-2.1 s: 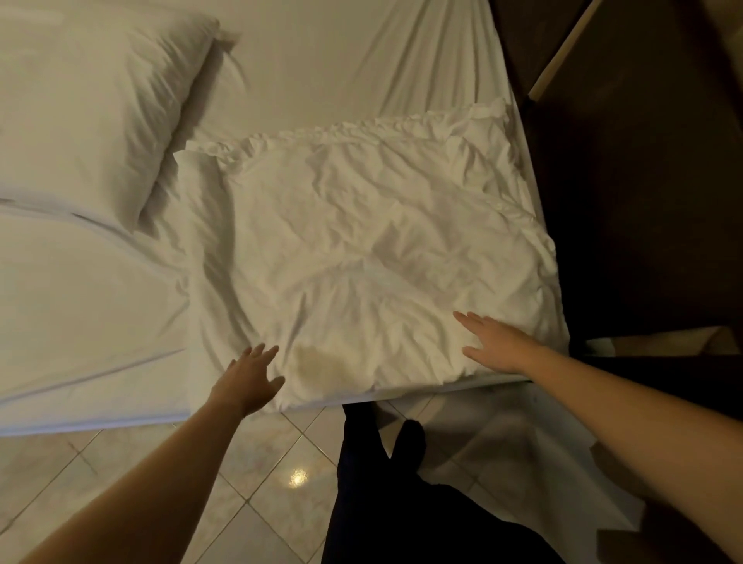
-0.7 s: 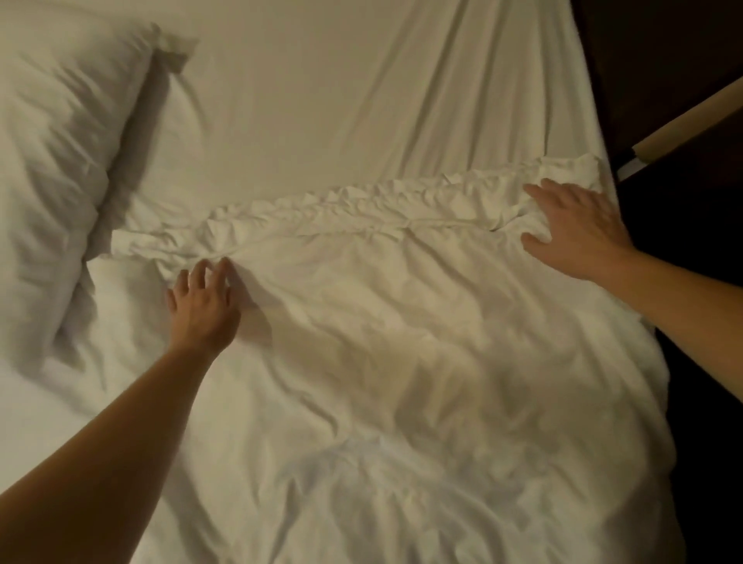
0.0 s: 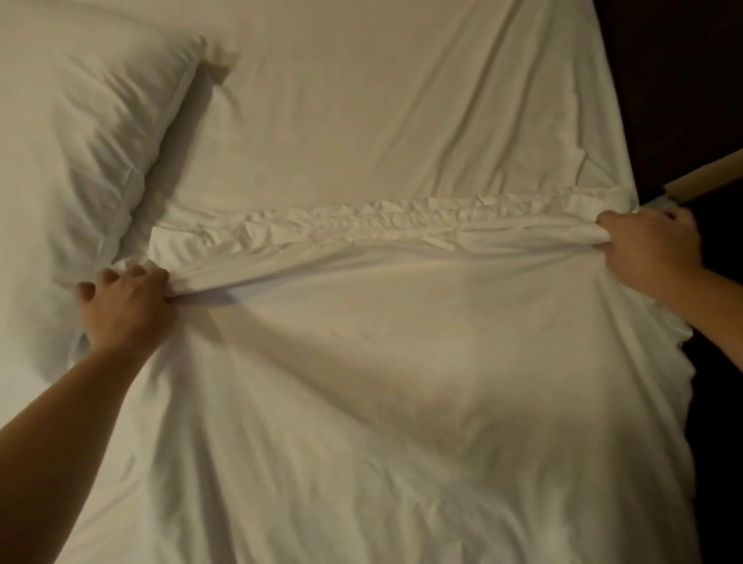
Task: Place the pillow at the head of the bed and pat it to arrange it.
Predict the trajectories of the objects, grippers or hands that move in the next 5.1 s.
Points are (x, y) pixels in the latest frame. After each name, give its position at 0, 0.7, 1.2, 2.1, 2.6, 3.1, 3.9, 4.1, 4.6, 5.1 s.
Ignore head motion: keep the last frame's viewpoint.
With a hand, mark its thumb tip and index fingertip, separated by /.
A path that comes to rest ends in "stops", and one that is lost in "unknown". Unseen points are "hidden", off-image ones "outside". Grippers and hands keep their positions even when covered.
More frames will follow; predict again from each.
folded white blanket: (406, 401) (397, 382) (397, 382) (468, 354) (480, 344) (503, 330) (391, 454) (346, 454) (296, 425) (300, 397)
left hand: (161, 299)/(158, 299) (282, 310)/(265, 289) (369, 319)/(352, 286) (653, 376)/(619, 325) (703, 368)/(607, 309) (700, 358)/(669, 273) (406, 342)/(401, 277) (300, 351)/(303, 280) (107, 373)/(128, 340) (142, 353)/(150, 308)
right hand: (608, 244)/(614, 243) (546, 282)/(572, 254) (612, 348)/(643, 325) (671, 550)/(677, 542) (708, 537)/(696, 528) outside outside outside outside outside

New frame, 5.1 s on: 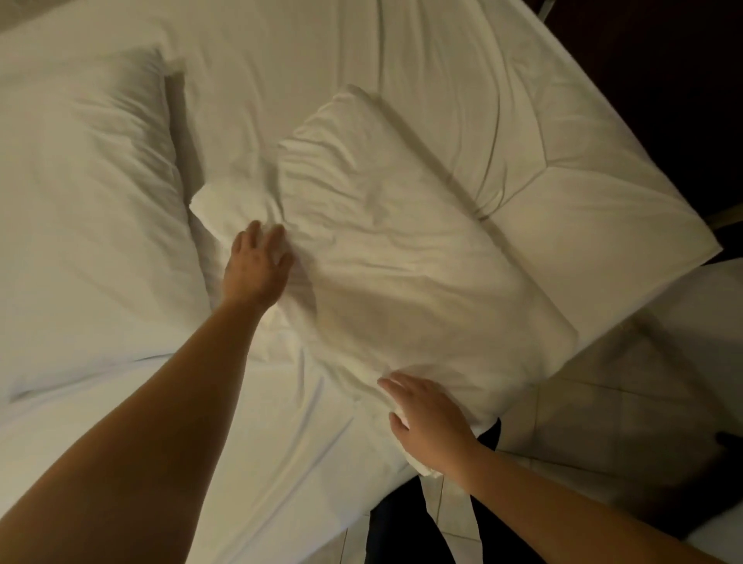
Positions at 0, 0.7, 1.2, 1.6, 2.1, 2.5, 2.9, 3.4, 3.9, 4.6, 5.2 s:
white pillow: (87, 221) (87, 221) (87, 221) (87, 221) (109, 228) (122, 238) (118, 270) (27, 293) (273, 260) (558, 149) (582, 104)
folded white blanket: (389, 279) (398, 214) stops
left hand: (288, 255)/(272, 226) (258, 303)/(235, 279) (45, 312)/(11, 297) outside (23, 257)/outside (28, 262)/(1, 248) outside outside outside (596, 71)/(510, 77) outside/(573, 19)
right hand: (392, 412)/(379, 380) (393, 409)/(377, 372) (218, 326)/(217, 281) (101, 238)/(126, 195) (67, 230)/(112, 182) (106, 233)/(124, 197) (104, 252)/(111, 242) outside (378, 96)/(363, 165) outside/(739, 5) outside

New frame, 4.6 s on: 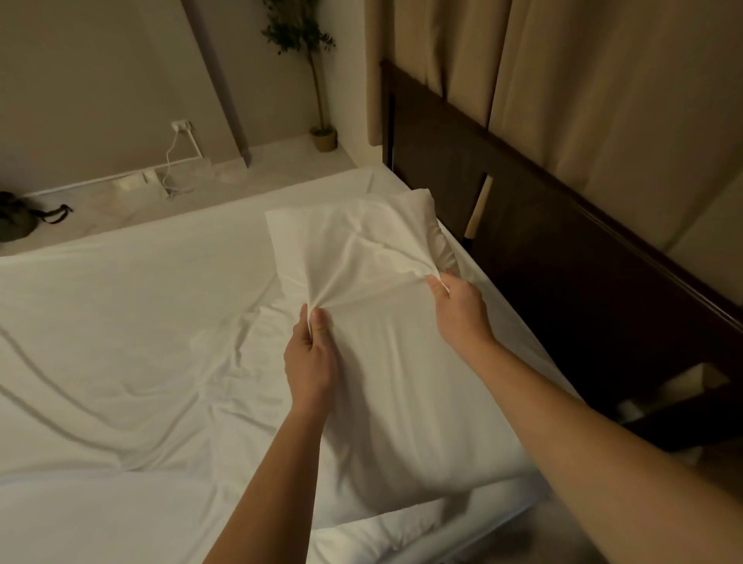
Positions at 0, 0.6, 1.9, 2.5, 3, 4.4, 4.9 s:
white pillow: (389, 337) (443, 312) (443, 285) (443, 285) (437, 286) (497, 243) (504, 240)
folded white blanket: (255, 419) (255, 419) (255, 419) (255, 419) (255, 419) (415, 271) (449, 250)
left hand: (313, 311)/(312, 305) (416, 269)/(400, 274) (388, 317)/(368, 314) (374, 352)/(350, 342) (378, 357)/(346, 346) (403, 233)/(385, 219) (447, 284)/(435, 284)
right hand: (434, 279)/(426, 287) (488, 252)/(480, 256) (439, 271)/(430, 269) (386, 313)/(377, 311) (392, 309)/(404, 310) (490, 247)/(477, 220) (494, 241)/(482, 214)

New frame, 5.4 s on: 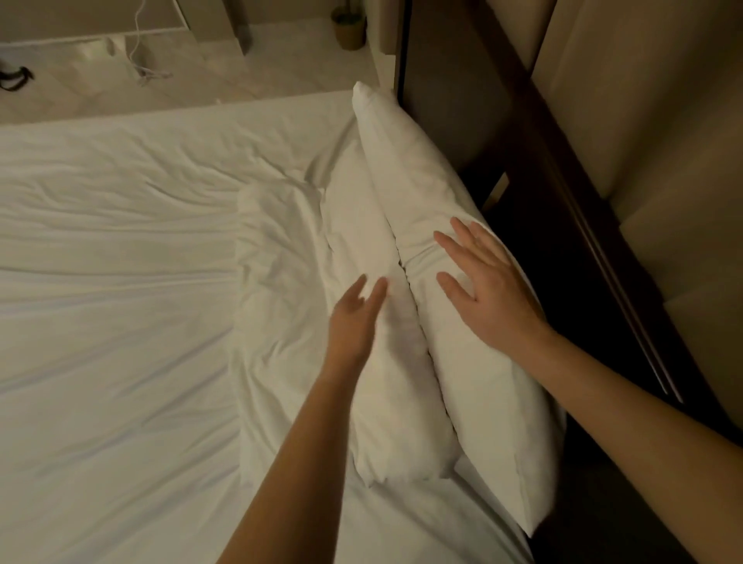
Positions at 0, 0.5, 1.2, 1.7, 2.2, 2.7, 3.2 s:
white pillow: (470, 302) (446, 296) (380, 296) (373, 317) (352, 328) (349, 322) (346, 309)
left hand: (390, 282)/(365, 278) (464, 240)/(399, 232) (313, 278)/(311, 273) (321, 306)/(311, 296) (270, 320)/(258, 327) (279, 275)/(252, 283) (280, 261)/(250, 240)
right hand: (441, 272)/(438, 231) (476, 250)/(466, 249) (442, 266)/(463, 250) (450, 307)/(459, 320) (435, 331)/(443, 347) (411, 275)/(444, 264) (389, 250)/(418, 217)

